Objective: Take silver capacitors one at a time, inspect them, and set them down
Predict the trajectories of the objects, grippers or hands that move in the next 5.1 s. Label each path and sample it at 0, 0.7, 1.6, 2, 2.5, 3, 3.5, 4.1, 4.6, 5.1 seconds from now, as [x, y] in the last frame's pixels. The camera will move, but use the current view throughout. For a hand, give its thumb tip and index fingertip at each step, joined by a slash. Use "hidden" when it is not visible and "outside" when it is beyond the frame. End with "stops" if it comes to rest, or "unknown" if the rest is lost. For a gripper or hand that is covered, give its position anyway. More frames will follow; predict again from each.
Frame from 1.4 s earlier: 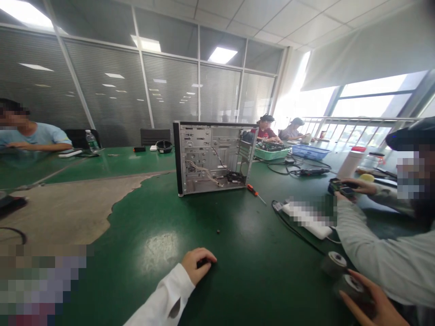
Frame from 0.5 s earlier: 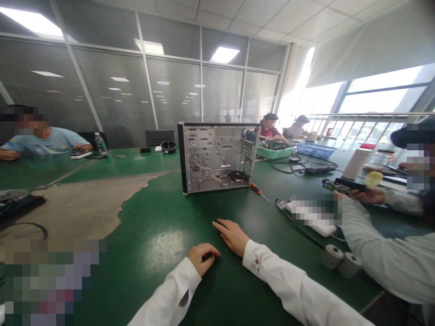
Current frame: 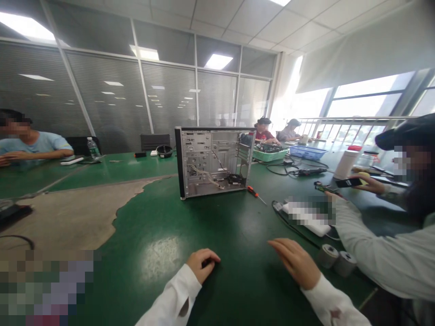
silver cylindrical capacitor: [328, 256] [328, 256] [268, 244] [247, 239] [197, 240] [200, 240] [203, 246] [202, 250] [201, 245] [202, 243]
left hand: [213, 263]/[220, 263] [213, 262]/[219, 263] [213, 262]/[219, 263] [208, 259]/[213, 246] [198, 250]/[196, 234] [200, 251]/[197, 236] [202, 251]/[197, 234] [198, 244]/[198, 236] [194, 240]/[200, 242] [196, 241]/[200, 245]
right hand: [280, 253]/[271, 245] [349, 259]/[344, 249] [320, 254]/[310, 244] [247, 247]/[237, 229] [209, 251]/[204, 226] [210, 256]/[199, 234] [210, 265]/[202, 233] [208, 264]/[202, 242] [207, 244]/[202, 254] [208, 239]/[199, 253]

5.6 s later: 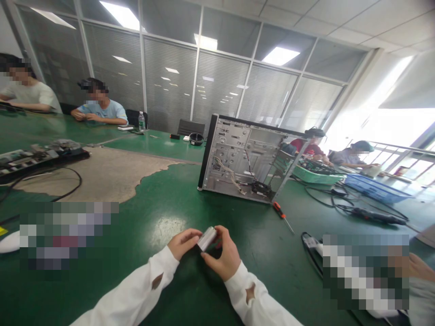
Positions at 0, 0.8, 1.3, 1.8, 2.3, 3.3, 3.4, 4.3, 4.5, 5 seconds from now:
silver cylindrical capacitor: [207, 239] [196, 231] [196, 230] [196, 230] [196, 229] [196, 229] [196, 229] [212, 245] [220, 259] [309, 322]
left hand: [198, 239]/[202, 235] [195, 241]/[195, 227] [197, 239]/[196, 227] [191, 237]/[193, 226] [181, 237]/[189, 223] [182, 239]/[192, 226] [182, 239]/[192, 226] [193, 253]/[207, 248] [199, 263]/[212, 263] [200, 257]/[210, 261]
right hand: [206, 255]/[215, 229] [215, 241]/[216, 226] [202, 228]/[200, 223] [213, 225]/[211, 224] [238, 237]/[234, 229] [245, 237]/[236, 223] [244, 236]/[235, 222] [215, 259]/[215, 231] [221, 270]/[213, 252] unknown

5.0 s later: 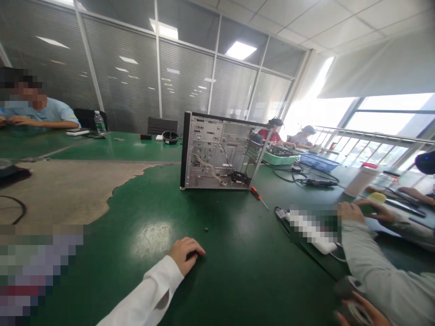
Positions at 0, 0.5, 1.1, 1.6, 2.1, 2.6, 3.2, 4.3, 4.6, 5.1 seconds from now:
silver cylindrical capacitor: [286, 276] [367, 303] [319, 263] stops
silver cylindrical capacitor: [348, 288] [346, 287] [306, 253] [306, 253] [306, 253] [306, 253] [306, 253] [251, 240] [187, 237] [182, 234]
left hand: [193, 256]/[204, 256] [193, 256]/[202, 256] [193, 257]/[202, 257] [192, 258]/[202, 257] [193, 256]/[202, 256] [193, 256]/[202, 257] [193, 256]/[202, 257] [191, 256]/[202, 252] [186, 249]/[187, 225] [184, 240]/[181, 222]

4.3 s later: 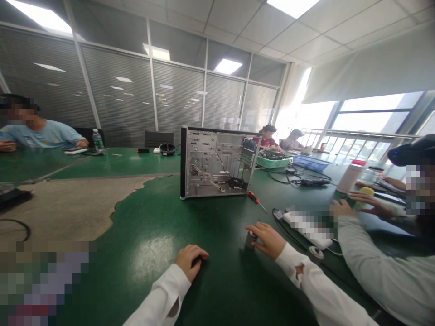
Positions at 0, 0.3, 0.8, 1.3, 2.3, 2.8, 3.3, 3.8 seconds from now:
silver cylindrical capacitor: [251, 240] [192, 242] [188, 240] [189, 241] [195, 246] [202, 240] [205, 228] [200, 239]
left hand: [197, 263]/[207, 258] [192, 256]/[191, 233] [189, 247]/[185, 230] [190, 246]/[188, 236] [189, 239]/[188, 240] [188, 237]/[191, 240] [195, 242]/[193, 232] [196, 248]/[194, 236]
right hand: [255, 243]/[246, 230] [202, 252]/[196, 223] [206, 250]/[200, 228] [206, 251]/[200, 230] [199, 263]/[196, 235] [201, 251]/[201, 236] [207, 228]/[209, 230] [204, 228]/[200, 239]

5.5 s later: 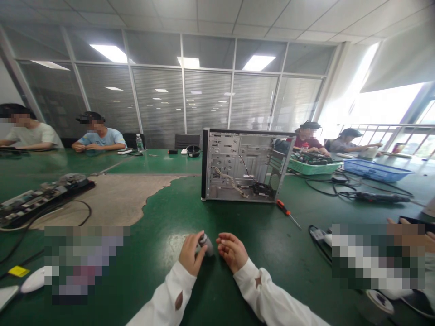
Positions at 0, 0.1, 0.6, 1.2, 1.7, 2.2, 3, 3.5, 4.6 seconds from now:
silver cylindrical capacitor: [207, 244] [209, 245] [210, 246] [209, 246] [204, 240] [204, 243] [204, 243] [215, 251] hidden
left hand: [205, 247]/[205, 234] [209, 252]/[210, 236] [210, 257]/[208, 238] [211, 256]/[209, 244] [204, 251]/[203, 239] [194, 249]/[198, 234] [195, 249]/[198, 235] [201, 255]/[205, 242] [207, 256]/[211, 247]
right hand: [222, 241]/[220, 236] [223, 240]/[223, 235] [219, 243]/[218, 237] [212, 239]/[209, 237] [226, 247]/[223, 246] [242, 226]/[241, 224] [241, 228]/[240, 226] [214, 264]/[212, 240] unknown

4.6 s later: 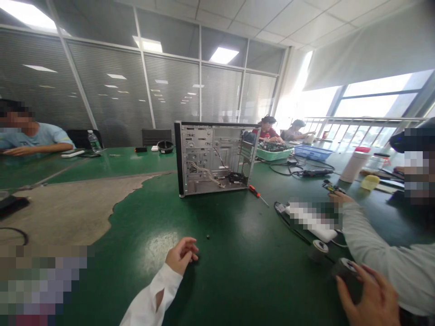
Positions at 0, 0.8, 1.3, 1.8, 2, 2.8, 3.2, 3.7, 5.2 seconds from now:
silver cylindrical capacitor: [317, 252] [317, 252] [317, 252] [317, 252] [317, 252] [317, 252] [291, 247] [262, 243] [191, 242]
left hand: [191, 253]/[194, 243] [191, 253]/[194, 243] [192, 253]/[195, 243] [192, 252]/[194, 243] [192, 252]/[195, 243] [192, 253]/[195, 244] [191, 253]/[195, 244] [190, 253]/[194, 244] [186, 238]/[184, 232]

